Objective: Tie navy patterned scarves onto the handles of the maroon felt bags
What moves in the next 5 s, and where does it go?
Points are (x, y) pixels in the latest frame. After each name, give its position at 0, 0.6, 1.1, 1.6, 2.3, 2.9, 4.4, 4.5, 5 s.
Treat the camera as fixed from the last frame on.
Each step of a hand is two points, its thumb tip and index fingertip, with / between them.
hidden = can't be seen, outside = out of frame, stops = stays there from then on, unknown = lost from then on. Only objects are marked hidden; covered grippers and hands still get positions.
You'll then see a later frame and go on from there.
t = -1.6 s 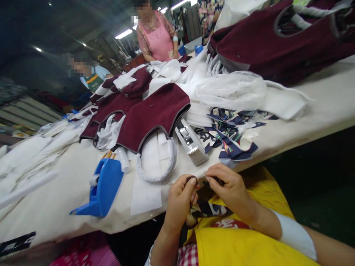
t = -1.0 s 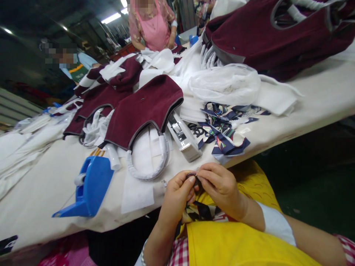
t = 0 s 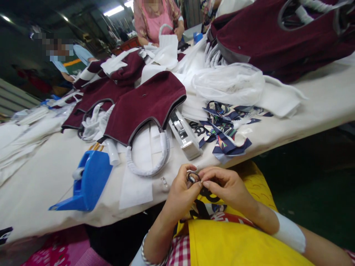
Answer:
navy patterned scarf with ring and charm: (202, 202) (201, 204) (203, 201) (196, 204) (204, 184) (205, 184) (195, 198) stops
left hand: (200, 182)/(197, 171) (199, 179)/(201, 179) (201, 184)/(207, 178) (197, 177)/(202, 179) (200, 181)/(196, 169) (199, 181)/(198, 173) (196, 170)/(199, 179) (196, 170)/(198, 178) (199, 173)/(199, 181)
right hand: (205, 182)/(202, 184) (209, 180)/(204, 181) (207, 182)/(203, 188) (209, 176)/(208, 179) (208, 175)/(206, 177) (207, 176)/(206, 178) (208, 184)/(203, 189) (208, 184)/(203, 188) (210, 174)/(206, 175)

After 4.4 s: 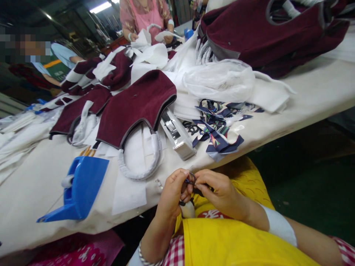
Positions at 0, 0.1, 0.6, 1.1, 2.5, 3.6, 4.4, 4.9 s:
navy patterned scarf with ring and charm: (187, 199) (187, 199) (188, 198) (189, 203) (182, 187) (137, 212) (122, 197) (128, 193)
left hand: (189, 171)/(192, 179) (188, 171)/(190, 179) (191, 174)/(191, 182) (195, 178)/(194, 187) (175, 168)/(179, 172) (116, 185)/(125, 186) (95, 166)/(105, 168) unknown
right hand: (200, 185)/(195, 190) (200, 184)/(195, 189) (202, 174)/(198, 176) (200, 181)/(197, 185) (188, 182)/(182, 179) (141, 195)/(141, 189) (122, 182)/(126, 178) (126, 175)/(132, 171)

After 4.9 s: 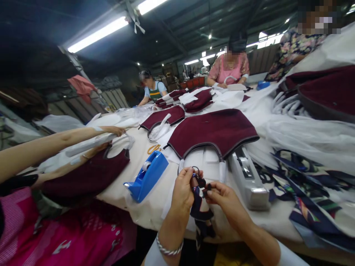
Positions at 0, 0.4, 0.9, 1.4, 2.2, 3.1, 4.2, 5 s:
navy patterned scarf with ring and charm: (201, 209) (208, 209) (220, 214) (231, 217) (242, 214) (229, 206) (232, 197) (225, 190)
right hand: (205, 191)/(205, 188) (213, 191)/(210, 187) (221, 183)/(216, 181) (226, 185)/(228, 173) (239, 173)/(238, 163) (224, 166)/(222, 159) (227, 164)/(220, 155) (223, 160)/(213, 154)

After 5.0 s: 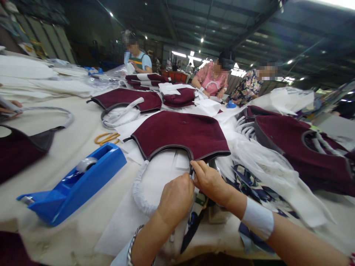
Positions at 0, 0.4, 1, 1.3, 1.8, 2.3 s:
navy patterned scarf with ring and charm: (196, 211) (195, 206) (193, 205) (192, 206) (192, 208) (193, 204)
left hand: (190, 179)/(190, 185) (190, 182)/(190, 188) (190, 180)/(189, 188) (190, 180)/(191, 186) (188, 180)/(192, 188) (191, 179)/(195, 175)
right hand: (199, 174)/(191, 164) (196, 174)/(187, 163) (194, 177)/(183, 169) (195, 179)/(183, 171) (196, 180)/(186, 174) (201, 178)/(191, 173)

